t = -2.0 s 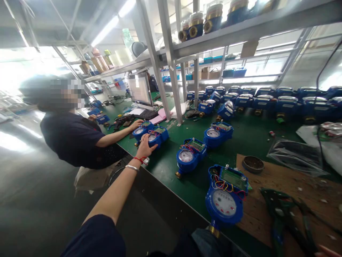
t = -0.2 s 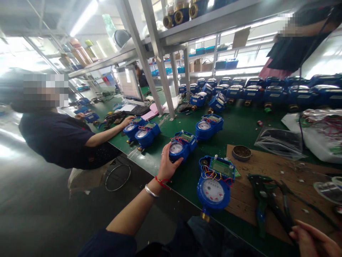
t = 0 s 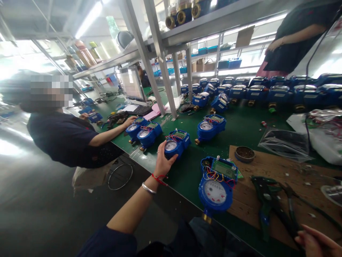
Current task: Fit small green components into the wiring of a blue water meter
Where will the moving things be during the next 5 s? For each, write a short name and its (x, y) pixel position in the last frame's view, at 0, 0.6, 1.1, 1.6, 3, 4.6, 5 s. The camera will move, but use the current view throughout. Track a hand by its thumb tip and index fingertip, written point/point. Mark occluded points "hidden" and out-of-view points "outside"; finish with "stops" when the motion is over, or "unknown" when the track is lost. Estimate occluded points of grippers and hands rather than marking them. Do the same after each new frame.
blue water meter: (176, 144) (162, 139) stops
blue water meter: (211, 126) (211, 126) (211, 126) (206, 129) (181, 145) stops
blue water meter: (217, 186) (217, 186) (217, 186) (217, 186) (217, 186) (206, 171) (205, 174)
left hand: (176, 155)/(166, 142) (163, 148)/(153, 137) (204, 146)/(199, 131) (207, 138)/(200, 126) (196, 168)/(197, 156) (186, 168)/(186, 160) (184, 172)/(186, 170)

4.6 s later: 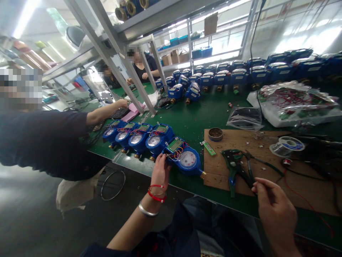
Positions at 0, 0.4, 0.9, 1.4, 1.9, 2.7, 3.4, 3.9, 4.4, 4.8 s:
green lighter: (209, 148) (209, 148) (209, 148) (209, 148) (209, 148) (208, 143) (201, 157) (200, 160) (196, 160) (196, 159)
left hand: (165, 158)/(166, 152) (163, 162)/(166, 160) (166, 170)/(168, 162) (174, 167)/(177, 157) (173, 167)/(178, 164) (180, 187)/(182, 184) (165, 154)/(168, 148) stops
right hand: (259, 186)/(258, 181) (259, 186)/(256, 181) (260, 184)/(256, 180) (262, 185)/(256, 180) (218, 158)/(213, 152) (205, 145)/(204, 140) (200, 146)/(200, 164) (197, 151)/(201, 166) (195, 152)/(197, 165) (195, 152)/(197, 165)

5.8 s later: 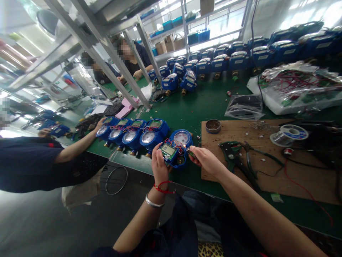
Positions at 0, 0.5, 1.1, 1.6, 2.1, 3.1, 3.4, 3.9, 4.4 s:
green lighter: (192, 154) (191, 155) (197, 149) (195, 151) (198, 147) (192, 154) stops
left hand: (158, 151)/(162, 145) (158, 150)/(162, 145) (159, 153)/(161, 144) (178, 155)/(181, 150) (175, 148)/(183, 145) (177, 148)/(184, 148) (176, 147)/(184, 142) (172, 147)/(184, 141) (171, 142)/(184, 141)
right hand: (190, 147)/(192, 161) (189, 148)/(192, 162) (195, 144)/(196, 156) (187, 154)/(189, 157) (189, 148)/(191, 150) (189, 150)/(195, 162) stops

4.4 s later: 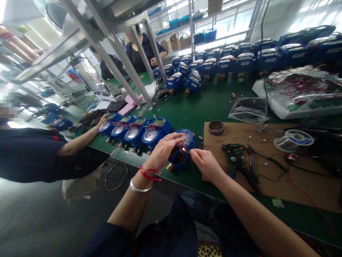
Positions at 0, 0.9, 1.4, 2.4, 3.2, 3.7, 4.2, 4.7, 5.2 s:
green lighter: (192, 155) (192, 154) (193, 154) (204, 139) (205, 134) (205, 134) (205, 134) (203, 135) (204, 141)
left hand: (174, 141)/(186, 141) (174, 141)/(186, 140) (174, 141)/(186, 140) (185, 153)/(183, 150) (182, 152)/(184, 153) (178, 154)/(179, 143) (167, 151)/(173, 142) (159, 149)/(164, 141) (167, 155)/(166, 146)
right hand: (190, 151)/(195, 162) (189, 151)/(194, 162) (190, 150)/(195, 161) (202, 147)/(209, 136) (192, 150)/(188, 150) (199, 149)/(190, 140) (204, 146)/(195, 138) (207, 144)/(206, 135) (205, 144)/(206, 141)

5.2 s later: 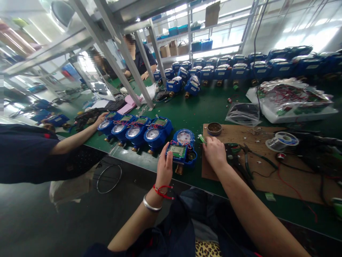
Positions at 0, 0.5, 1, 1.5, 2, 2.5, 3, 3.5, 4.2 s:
green lighter: (204, 141) (217, 148) (208, 155) (200, 150) (200, 150) (214, 141) stops
left hand: (170, 152)/(169, 144) (170, 152)/(170, 145) (169, 152)/(170, 145) (169, 152)/(170, 144) (169, 153)/(170, 144) (169, 152)/(170, 145) (195, 150)/(194, 149) (194, 147)/(196, 145) (197, 138)/(198, 143)
right hand: (204, 143)/(205, 141) (211, 153)/(210, 147) (205, 146)/(207, 163) (198, 147)/(204, 161) (199, 146)/(204, 161) (217, 135)/(211, 147) (211, 138)/(211, 143) (210, 139)/(211, 144) (210, 140)/(212, 146)

